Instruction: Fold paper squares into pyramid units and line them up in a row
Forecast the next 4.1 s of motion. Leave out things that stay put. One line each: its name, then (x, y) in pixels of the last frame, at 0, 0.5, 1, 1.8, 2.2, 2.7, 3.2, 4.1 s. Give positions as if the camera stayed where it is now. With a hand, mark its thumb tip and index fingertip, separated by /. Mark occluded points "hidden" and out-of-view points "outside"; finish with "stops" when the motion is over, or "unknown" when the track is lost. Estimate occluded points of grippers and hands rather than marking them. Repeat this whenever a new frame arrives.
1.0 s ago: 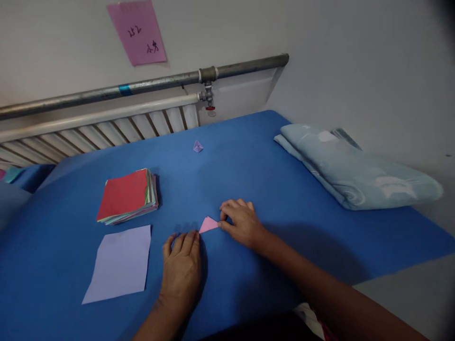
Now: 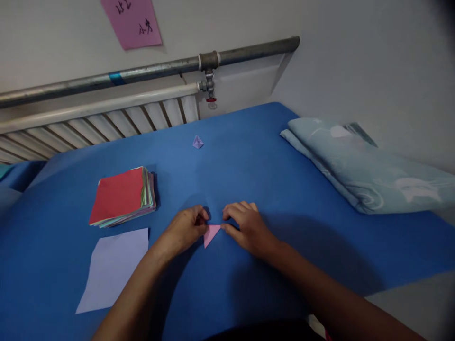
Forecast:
pink folded origami paper: (210, 233) (210, 228) (204, 209) (209, 208) (205, 207) (206, 212) (204, 209) (206, 205)
left hand: (206, 227)/(208, 223) (208, 230)/(203, 228) (204, 210)/(198, 207) (207, 208)/(199, 205) (208, 208)/(203, 211) (206, 211)/(204, 208) (200, 205)/(202, 205) (211, 210)/(207, 218)
right hand: (222, 223)/(224, 221) (220, 217)/(220, 217) (207, 204)/(205, 204) (211, 209)/(209, 211) (210, 209)/(207, 214) (211, 208)/(205, 207) (212, 205)/(204, 206) (208, 207)/(210, 212)

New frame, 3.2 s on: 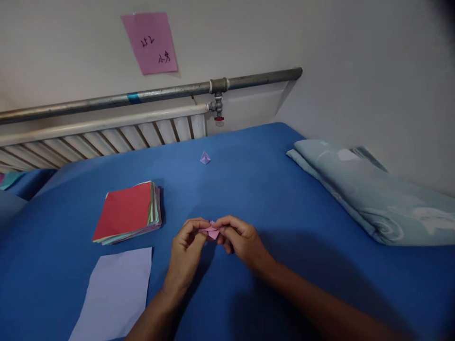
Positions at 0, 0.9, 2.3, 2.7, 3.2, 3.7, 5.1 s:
pink folded origami paper: (212, 231) (214, 226) (214, 249) stops
left hand: (209, 227)/(211, 227) (220, 233)/(215, 241) (208, 245)/(209, 247) (210, 254)/(215, 249) (212, 254)/(213, 249) (211, 247)/(210, 250) (209, 247)/(199, 249)
right hand: (221, 227)/(212, 228) (216, 229)/(218, 235) (217, 244)/(217, 248) (222, 254)/(215, 252) (220, 253)/(217, 254) (217, 242)/(220, 248) (217, 242)/(224, 244)

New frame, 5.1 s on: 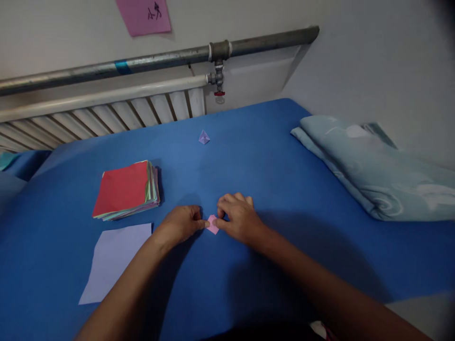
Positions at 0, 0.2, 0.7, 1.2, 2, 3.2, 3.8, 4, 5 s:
pink folded origami paper: (213, 224) (215, 225) (216, 226) (215, 202) (214, 207) (215, 206) (211, 208) (213, 207) (217, 212)
left hand: (207, 224)/(198, 225) (207, 223)/(199, 225) (211, 219)/(216, 220) (219, 205)/(210, 201) (218, 208)/(207, 205) (214, 208)/(217, 205) (213, 210)/(211, 203) (212, 208)/(213, 207) (211, 211)/(214, 214)
right hand: (215, 219)/(222, 221) (219, 220)/(224, 220) (226, 214)/(227, 209) (217, 207)/(219, 211) (219, 206)/(220, 207) (217, 205)/(212, 208) (218, 207)/(213, 211) (217, 207)/(211, 209) (216, 211)/(215, 215)

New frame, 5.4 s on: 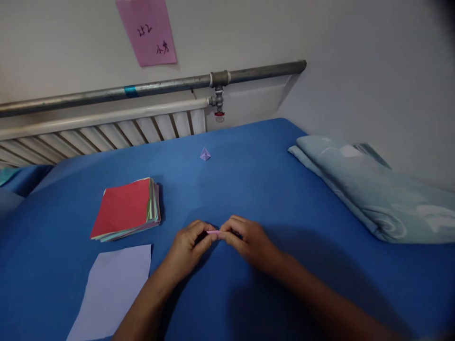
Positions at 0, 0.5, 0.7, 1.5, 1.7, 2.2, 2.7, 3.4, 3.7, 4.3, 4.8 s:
left hand: (216, 234)/(217, 235) (214, 234)/(214, 236) (212, 229)/(211, 235) (215, 228)/(211, 237) (210, 226)/(209, 226) (215, 241)/(215, 247) (215, 241)/(216, 246) (211, 239)/(211, 247) (211, 239)/(211, 247) (211, 240)/(208, 248) (211, 245)/(214, 239)
right hand: (217, 232)/(219, 238) (220, 232)/(218, 236) (227, 230)/(216, 227) (216, 231)/(217, 238) (218, 228)/(222, 239) (224, 236)/(223, 242) (221, 240)/(218, 242) (219, 235)/(223, 243) (219, 235)/(224, 241) (219, 236)/(224, 239) (218, 234)/(224, 236)

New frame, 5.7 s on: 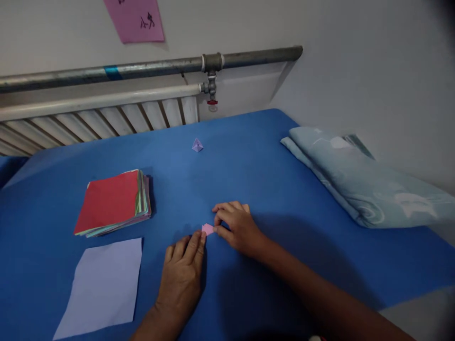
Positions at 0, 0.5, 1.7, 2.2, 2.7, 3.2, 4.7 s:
pink folded origami paper: (208, 229) (209, 232) (206, 228) (203, 218) (200, 220) (198, 221) (194, 229)
left hand: (194, 256)/(205, 236) (189, 223)/(197, 216) (200, 229)/(200, 233) (201, 221)/(194, 219) (199, 223)/(198, 219) (196, 220)/(195, 213) (196, 216)/(195, 220)
right hand: (215, 227)/(216, 228) (213, 216)/(206, 215) (212, 225)/(209, 230) (213, 217)/(210, 223) (209, 224)/(207, 230) (209, 226)/(208, 231) (204, 233)/(196, 234)

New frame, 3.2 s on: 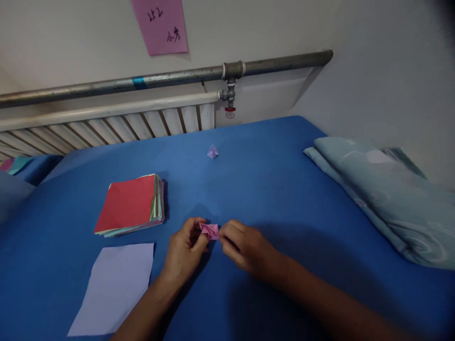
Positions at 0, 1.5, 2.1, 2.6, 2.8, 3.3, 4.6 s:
pink folded origami paper: (210, 231) (206, 240) (210, 241) (213, 243) (214, 244) stops
left hand: (208, 231)/(207, 222) (209, 227)/(208, 230) (210, 230)/(210, 229) (213, 234)/(215, 232) (216, 234)/(216, 234) (216, 234)/(218, 239) (218, 241)/(218, 240)
right hand: (222, 239)/(221, 244) (217, 245)/(208, 246) (217, 238)/(217, 251) (216, 238)/(219, 239) (217, 236)/(218, 240) (218, 236)/(222, 244) (221, 231)/(217, 235)

